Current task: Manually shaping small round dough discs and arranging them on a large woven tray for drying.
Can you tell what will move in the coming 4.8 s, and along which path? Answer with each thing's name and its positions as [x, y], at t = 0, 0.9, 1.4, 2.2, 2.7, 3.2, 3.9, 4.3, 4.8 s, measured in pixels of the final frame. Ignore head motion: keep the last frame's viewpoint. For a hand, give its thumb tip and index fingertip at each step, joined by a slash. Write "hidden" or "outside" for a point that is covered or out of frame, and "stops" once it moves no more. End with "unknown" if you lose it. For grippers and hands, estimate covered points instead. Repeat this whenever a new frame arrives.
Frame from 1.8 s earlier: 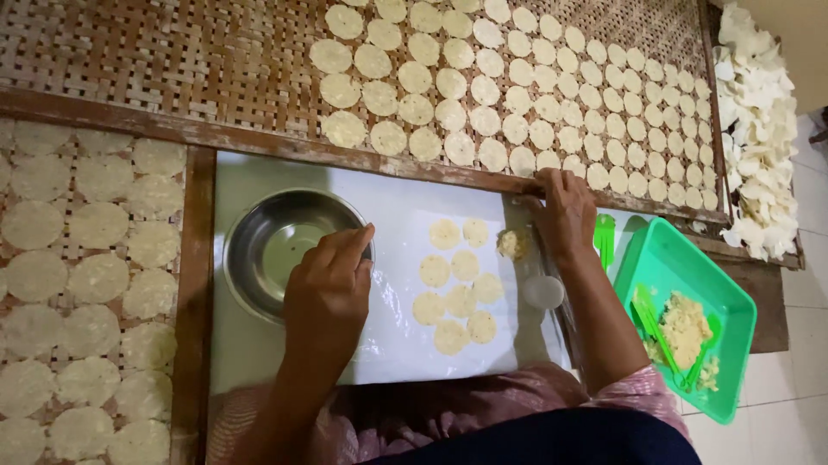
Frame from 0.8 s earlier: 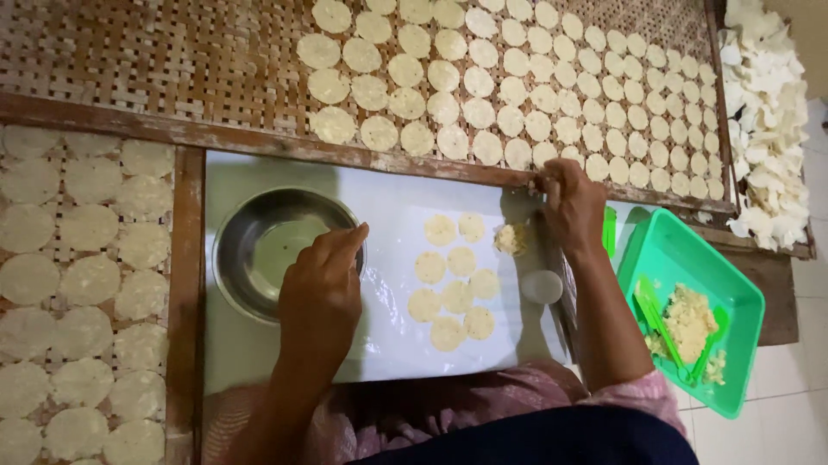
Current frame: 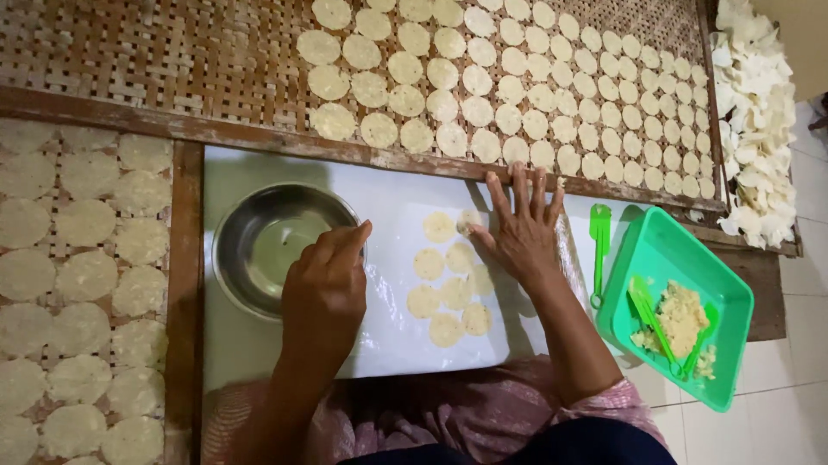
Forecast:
left hand: [356, 260]/[363, 225] [357, 261]/[365, 225] [360, 268]/[374, 226] [372, 267]/[388, 227] stops
right hand: [469, 229]/[493, 175] [546, 209]/[560, 170] [547, 221]/[587, 176] [614, 187]/[592, 190] [620, 197]/[592, 189] [581, 188]/[612, 151] [576, 190]/[604, 148] [570, 199]/[576, 175] [567, 205]/[573, 205]

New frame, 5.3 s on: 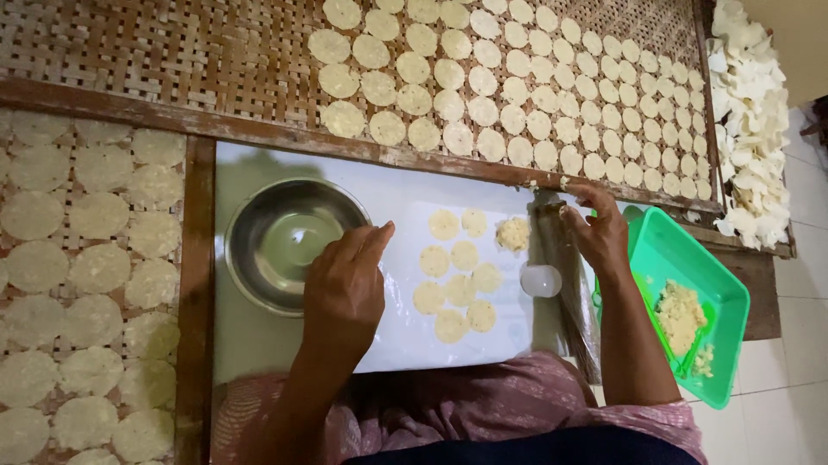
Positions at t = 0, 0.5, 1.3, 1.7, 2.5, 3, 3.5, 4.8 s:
right hand: [567, 213]/[572, 189] [548, 194]/[555, 174] [518, 176]/[545, 170] [538, 204]/[544, 188] [598, 196]/[560, 203] [545, 219]/[543, 203] [484, 217]/[482, 182] [478, 223]/[478, 215]

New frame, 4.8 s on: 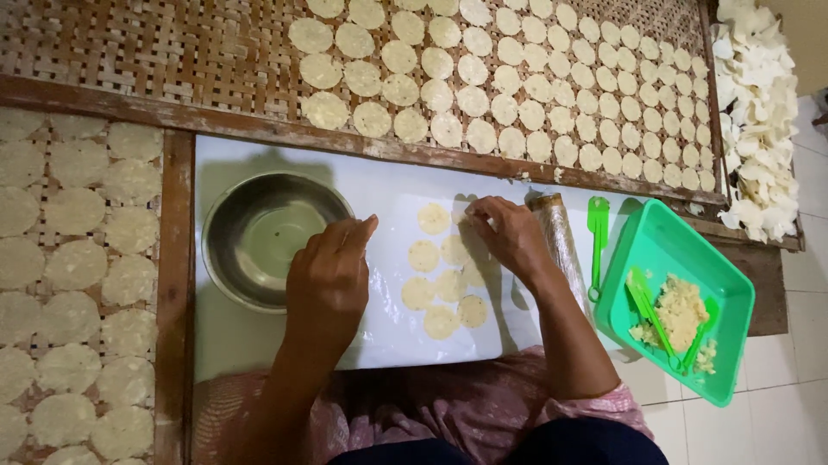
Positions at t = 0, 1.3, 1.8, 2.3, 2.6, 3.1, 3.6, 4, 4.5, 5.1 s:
small round dough disc: [463, 216] [284, 49] [266, 67] [260, 66] [257, 66] [278, 67] [277, 78] [276, 68] [286, 92] [286, 92]
left hand: [359, 256]/[370, 218] [365, 268]/[385, 227] [366, 265]/[387, 224] [367, 270]/[387, 222] [365, 266]/[386, 218] [371, 266]/[392, 221] [371, 270]/[391, 222] [367, 268]/[387, 222] [369, 261]/[387, 223] [352, 238]/[359, 205]
right hand: [472, 219]/[472, 211] [306, 32]/[302, 36] [289, 95]/[291, 95] [295, 95]/[247, 57] [278, 105]/[265, 81] [334, 115]/[276, 67] [342, 129]/[291, 89] [293, 109]/[265, 80] [338, 132]/[305, 112] [529, 215]/[536, 208]

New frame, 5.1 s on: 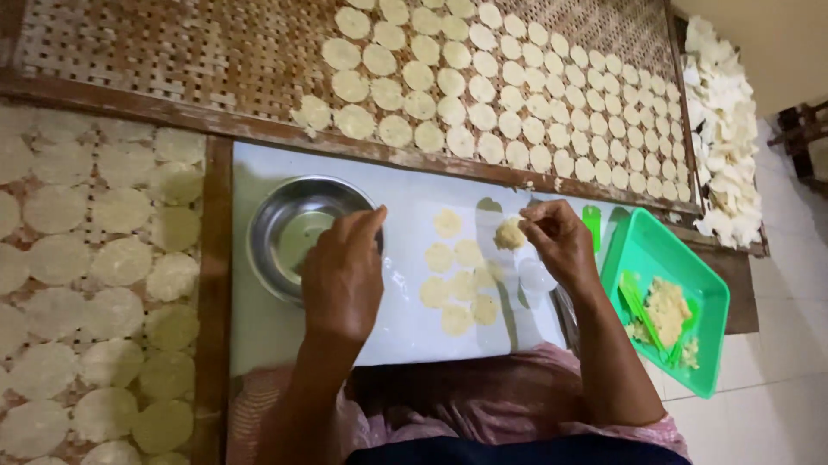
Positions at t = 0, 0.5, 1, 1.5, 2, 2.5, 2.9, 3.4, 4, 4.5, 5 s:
small round dough disc: [446, 223] [446, 223] [442, 221] [439, 221] [444, 221] [444, 218] [466, 204] [343, 82] [311, 60] [312, 69] [312, 69]
left hand: [373, 243]/[381, 212] [374, 243]/[385, 211] [377, 241]/[384, 211] [378, 240]/[385, 211] [378, 243]/[385, 214] [379, 243]/[387, 216] [375, 256]/[391, 219] [387, 264]/[408, 227] [385, 270]/[407, 230] [387, 266]/[408, 225] [390, 245]/[401, 228]
right hand: [525, 224]/[532, 217] [454, 241]/[459, 228] [453, 234]/[450, 220] [441, 231]/[445, 224] [443, 240]/[444, 227] [457, 219]/[459, 213] [483, 196]/[475, 196] [376, 68]/[365, 69] [349, 54]/[341, 59] [351, 64]/[343, 62] [374, 63]/[364, 57]

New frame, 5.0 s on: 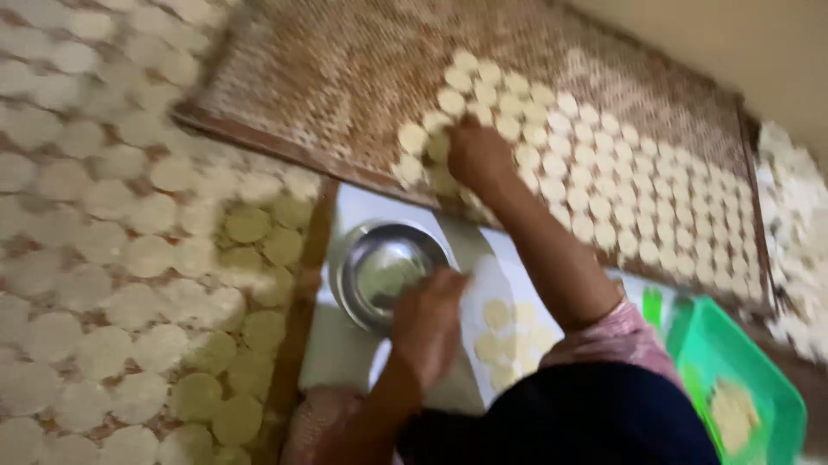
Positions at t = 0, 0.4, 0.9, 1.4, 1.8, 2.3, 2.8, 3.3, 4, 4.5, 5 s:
small round dough disc: [495, 314] [495, 314] [495, 314] [493, 315] [494, 313] [491, 316] [495, 317] [493, 312] [427, 119] [402, 99] [400, 110]
left hand: [460, 299]/[472, 285] [444, 306]/[463, 275] [441, 306]/[464, 276] [444, 301]/[462, 274] [445, 299]/[460, 274] [445, 302]/[463, 275] [444, 306]/[464, 275] [444, 305]/[460, 279] [451, 329]/[475, 291] [454, 322]/[464, 278] [455, 316]/[469, 279]
right hand: [455, 143]/[446, 137] [556, 278]/[563, 275] [515, 328]/[525, 316] [497, 326]/[502, 314] [497, 331]/[496, 316] [496, 328]/[487, 309] [499, 335]/[486, 326] [511, 316]/[506, 307] [447, 105]/[445, 105] [430, 99]/[425, 90] [426, 88]/[422, 82]

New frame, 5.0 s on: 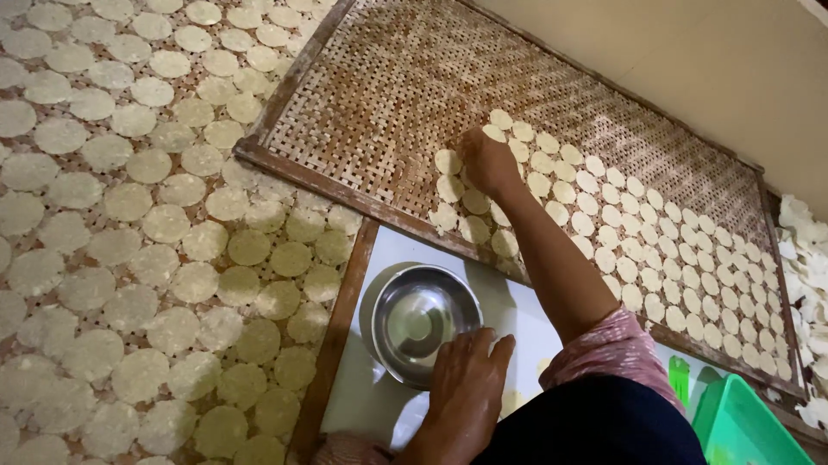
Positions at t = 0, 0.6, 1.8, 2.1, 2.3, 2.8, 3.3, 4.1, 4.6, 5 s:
small round dough disc: [510, 408] [510, 408] [506, 404] [514, 400] [537, 391] [546, 251] [456, 131] [463, 143] [463, 143] hidden
left hand: [492, 376]/[507, 339] [473, 349]/[496, 318] [470, 357]/[491, 327] [470, 354]/[492, 327] [473, 355]/[495, 326] [483, 352]/[503, 323] [496, 363]/[505, 333] [499, 367]/[509, 337] [493, 364]/[504, 336] [491, 343]/[511, 317]
right hand: [467, 146]/[463, 141] [546, 219]/[542, 202] [504, 418]/[507, 394] [521, 401]/[521, 386] [546, 388]/[539, 375] [566, 236]/[559, 232] [470, 125]/[464, 118] [476, 127]/[476, 125] [504, 149]/[488, 132] [595, 331]/[614, 324]

